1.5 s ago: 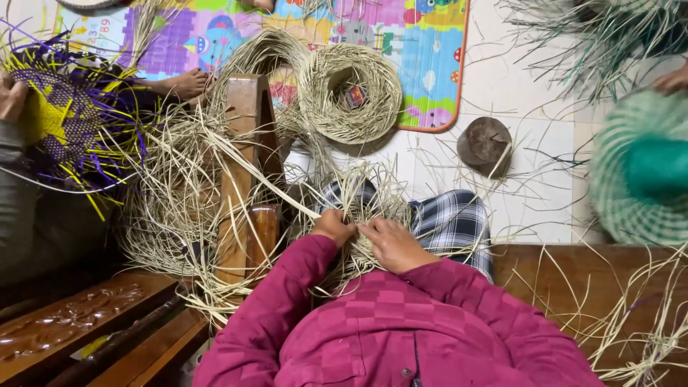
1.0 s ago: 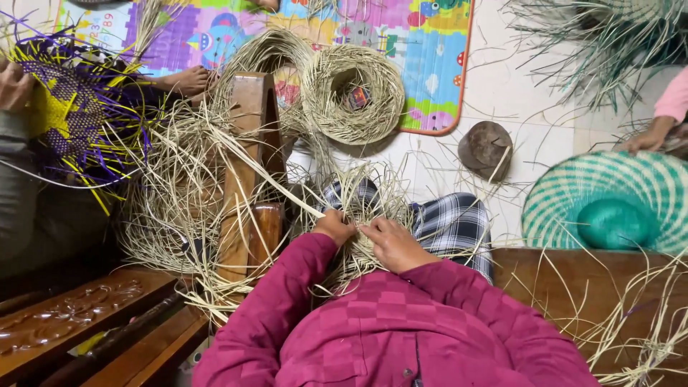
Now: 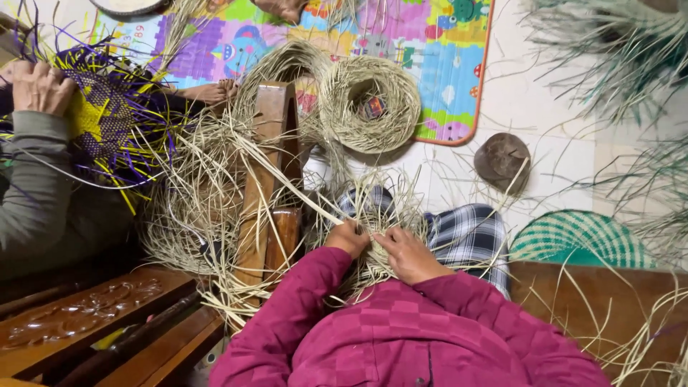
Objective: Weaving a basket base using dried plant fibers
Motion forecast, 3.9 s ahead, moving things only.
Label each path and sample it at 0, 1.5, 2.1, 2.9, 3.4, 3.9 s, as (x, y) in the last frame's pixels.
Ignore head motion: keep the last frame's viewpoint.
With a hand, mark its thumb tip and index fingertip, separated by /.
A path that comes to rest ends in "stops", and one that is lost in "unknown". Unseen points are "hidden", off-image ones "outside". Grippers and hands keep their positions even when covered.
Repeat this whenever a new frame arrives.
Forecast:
partly woven straw basket base: (373, 255) (381, 265) (380, 269) (376, 267) (384, 259) (382, 262)
left hand: (371, 239)/(365, 243) (381, 249)/(378, 254) (380, 251)/(374, 254) (373, 249)/(369, 252) (380, 243)/(377, 247) (380, 244)/(377, 248)
right hand: (393, 253)/(375, 237) (378, 244)/(377, 243) (383, 251)/(383, 247) (387, 246)/(383, 247) (396, 256)/(393, 258) (394, 256)/(399, 264)

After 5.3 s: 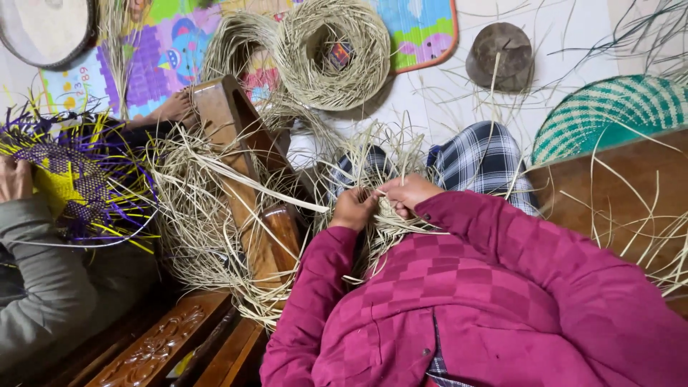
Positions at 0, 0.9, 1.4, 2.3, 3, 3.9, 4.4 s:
partly woven straw basket base: (385, 215) (386, 211) (389, 208) (384, 210) (386, 221) (391, 195) (390, 185)
right hand: (391, 196)/(382, 189) (382, 191)/(377, 193) (380, 183)/(382, 186) (396, 205)/(401, 205) (390, 206)/(394, 214) (425, 95)/(413, 71) (487, 158)/(507, 135)

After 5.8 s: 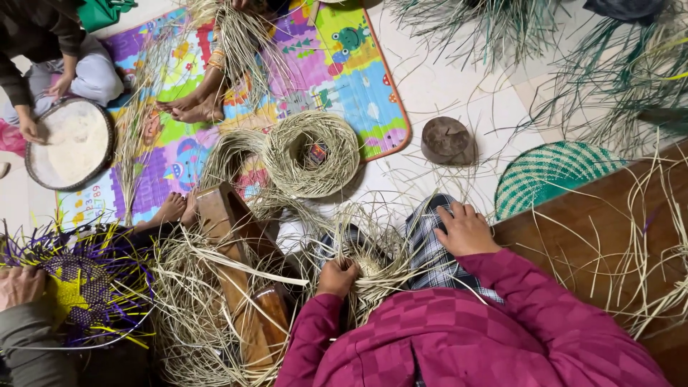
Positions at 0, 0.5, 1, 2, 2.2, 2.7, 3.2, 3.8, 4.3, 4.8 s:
left hand: (362, 271)/(361, 274) (364, 270)/(364, 273) (362, 272)/(363, 276) (357, 269)/(357, 277) (357, 267)/(356, 274) (361, 269)/(358, 278) (364, 254)/(357, 246) (363, 258)/(359, 263) (366, 262)/(364, 267) (367, 262)/(368, 266)
right hand: (437, 230)/(441, 208) (437, 230)/(442, 209) (437, 230)/(441, 210) (346, 151)/(358, 154) (371, 221)/(377, 227) (381, 264)/(387, 264) (223, 280)/(218, 280) (373, 266)/(363, 258) (370, 251)/(363, 255) (359, 254)/(359, 252)

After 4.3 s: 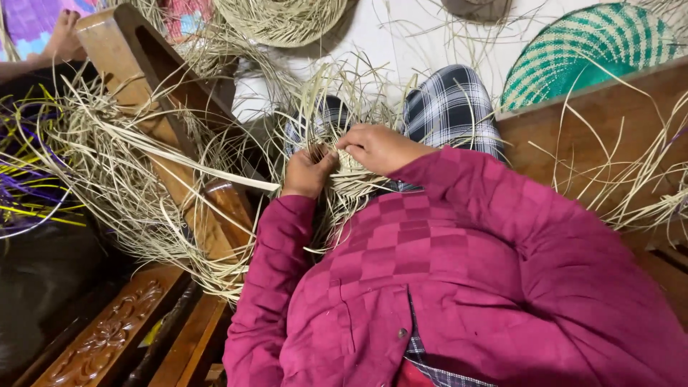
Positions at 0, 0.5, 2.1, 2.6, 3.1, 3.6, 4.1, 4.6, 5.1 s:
partly woven straw basket base: (350, 170) (354, 169) (358, 158) (349, 174) (340, 172) (340, 175) (341, 177) stops
left hand: (342, 155)/(338, 160) (344, 157)/(344, 160) (348, 153)/(342, 157) (347, 149)/(340, 158) (317, 177)/(318, 177) (319, 175)/(324, 180) (326, 177)/(327, 181) (321, 176)/(326, 176) (323, 177)/(326, 182)
right hand: (350, 145)/(340, 148) (334, 145)/(335, 141) (640, 29)/(671, 13) (354, 177)/(353, 166) (353, 173)/(346, 164) (352, 175)/(344, 165) (351, 188)/(341, 171) (329, 171)/(327, 169) (313, 168)/(315, 165)

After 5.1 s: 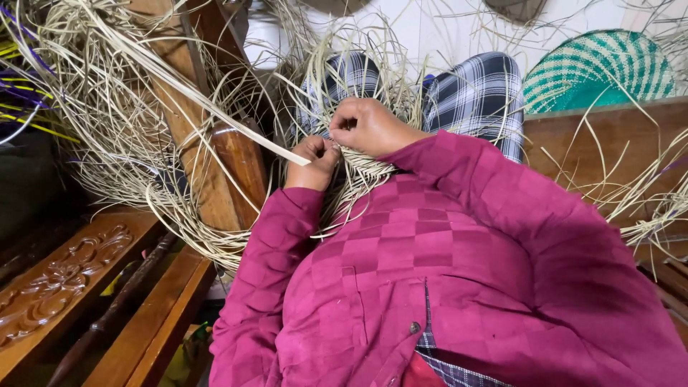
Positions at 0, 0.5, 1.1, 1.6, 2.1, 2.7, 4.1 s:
right hand: (331, 137)/(334, 134) (354, 164)/(353, 158) (364, 158)/(363, 157) (350, 157)/(356, 160) (355, 149)/(360, 158) (349, 151)/(361, 157) (340, 138)/(341, 138)

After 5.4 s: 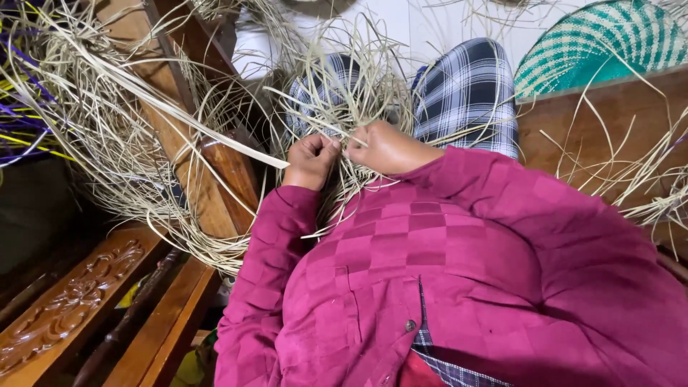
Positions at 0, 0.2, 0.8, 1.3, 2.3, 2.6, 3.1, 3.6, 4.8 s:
right hand: (349, 156)/(358, 159) (349, 156)/(353, 155) (351, 155)/(351, 158) (341, 126)/(332, 120) (342, 151)/(348, 152) (340, 156)/(345, 155) (350, 156)/(365, 159) (344, 153)/(359, 157) (336, 134)/(324, 115)

